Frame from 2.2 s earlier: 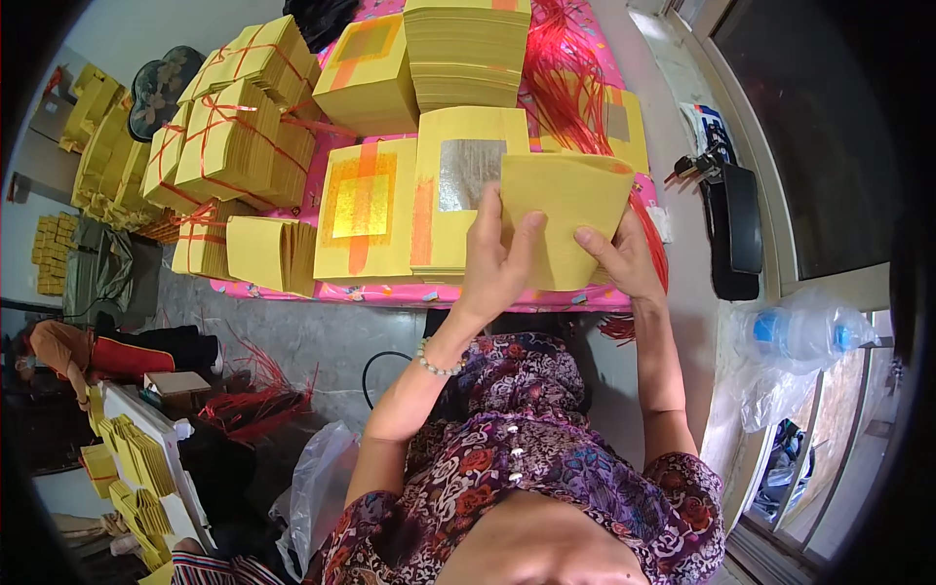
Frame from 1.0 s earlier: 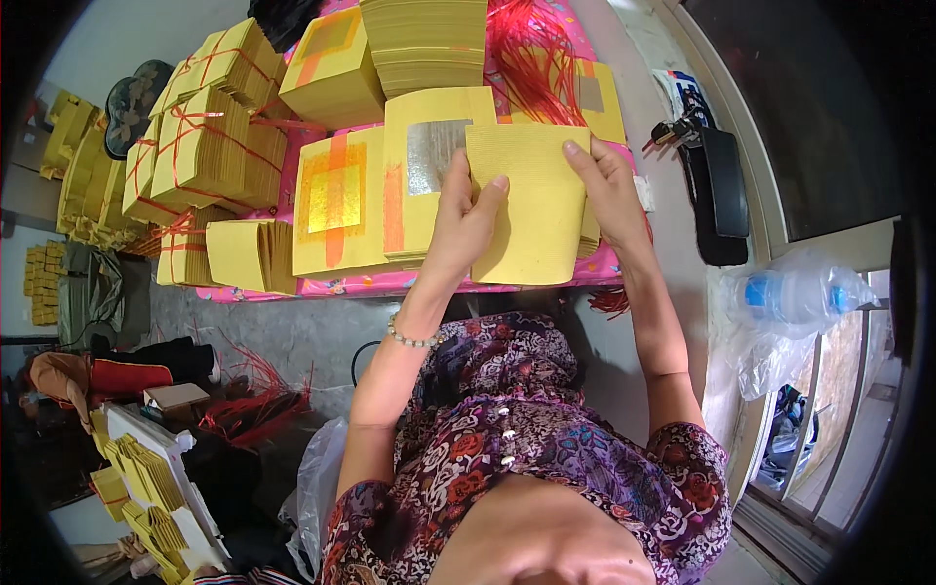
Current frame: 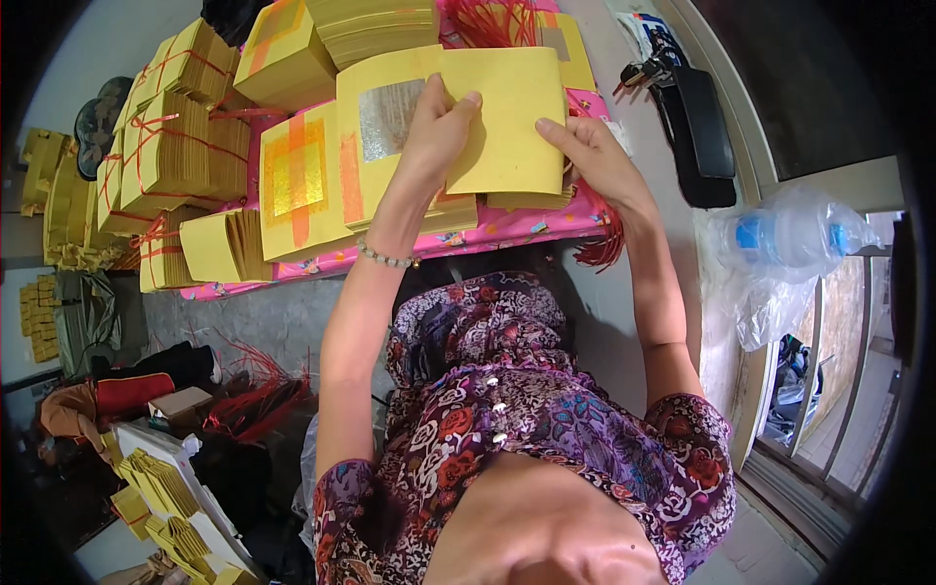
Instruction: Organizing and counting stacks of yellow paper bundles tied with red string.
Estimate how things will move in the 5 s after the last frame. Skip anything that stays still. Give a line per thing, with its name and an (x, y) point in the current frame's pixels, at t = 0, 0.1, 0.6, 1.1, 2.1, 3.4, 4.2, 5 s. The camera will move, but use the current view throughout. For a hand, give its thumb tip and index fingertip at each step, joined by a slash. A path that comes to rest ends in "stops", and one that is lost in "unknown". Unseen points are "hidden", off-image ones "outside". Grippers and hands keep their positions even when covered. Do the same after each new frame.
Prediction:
folded yellow paper sheets: (505, 121) (512, 122) (521, 113) (533, 121) (530, 142) (531, 145) (518, 118) (518, 118)
left hand: (483, 95)/(478, 78) (488, 92)/(483, 78) (495, 85)/(490, 73) (514, 91)/(505, 83) (514, 121)/(488, 102) (494, 134)/(491, 109) (427, 216)/(427, 173) (430, 215)/(427, 175)
right hand: (541, 124)/(530, 144) (547, 126)/(535, 146) (552, 149)/(543, 153) (568, 104)/(557, 103) (546, 145)/(569, 137) (546, 139)/(557, 105) (488, 200)/(475, 166) (481, 193)/(483, 183)

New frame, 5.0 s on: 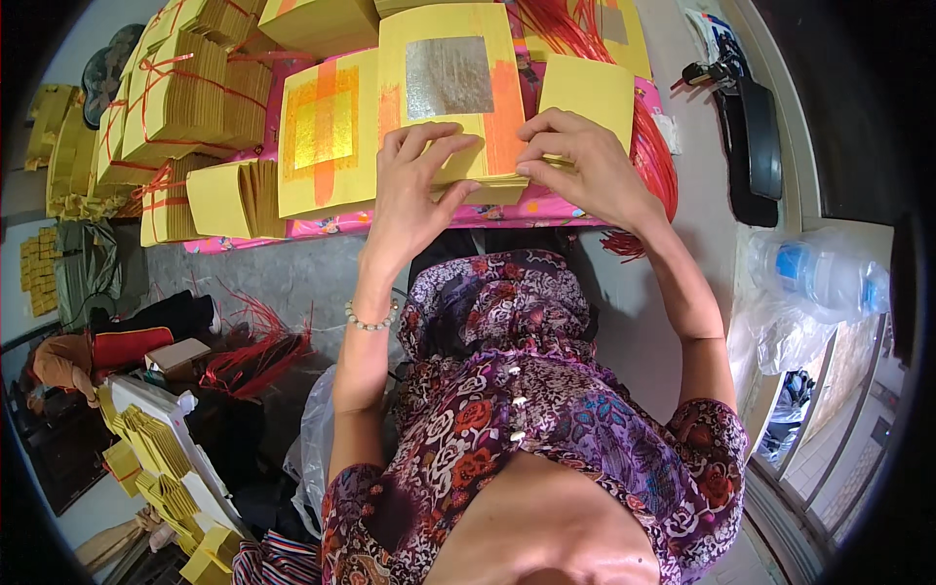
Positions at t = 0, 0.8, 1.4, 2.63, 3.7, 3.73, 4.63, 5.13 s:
yellow paper sheets with silver foil square: (450, 94) (450, 88) (432, 55) (443, 70) (515, 98) (519, 100) (527, 108) (532, 121)
left hand: (471, 185)/(473, 141) (484, 180)/(475, 133) (354, 130)/(339, 114) (351, 115)/(330, 83) (486, 91)/(477, 69) (485, 91)/(479, 72) (480, 81)/(490, 63) (499, 99)/(498, 70)
right hand: (531, 169)/(534, 158) (527, 145)/(537, 140) (543, 42)/(544, 13) (589, 35)/(564, 25) (549, 102)/(542, 57) (547, 102)/(542, 60) (558, 94)/(540, 80) (549, 123)/(549, 78)

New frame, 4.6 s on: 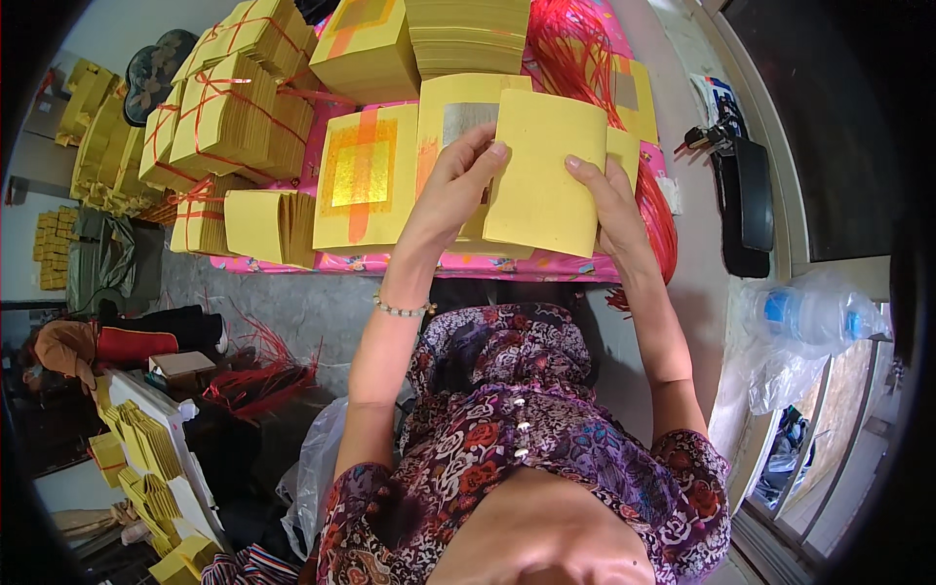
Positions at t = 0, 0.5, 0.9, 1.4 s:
yellow paper sheets with silver foil square: (546, 171) (549, 184) (564, 195) (567, 197)
left hand: (508, 146)/(517, 128) (523, 163)/(523, 136) (534, 188)/(525, 153) (539, 182)/(532, 153)
right hand: (573, 160)/(559, 145) (564, 186)/(567, 145) (570, 210)/(578, 159) (575, 205)/(580, 162)

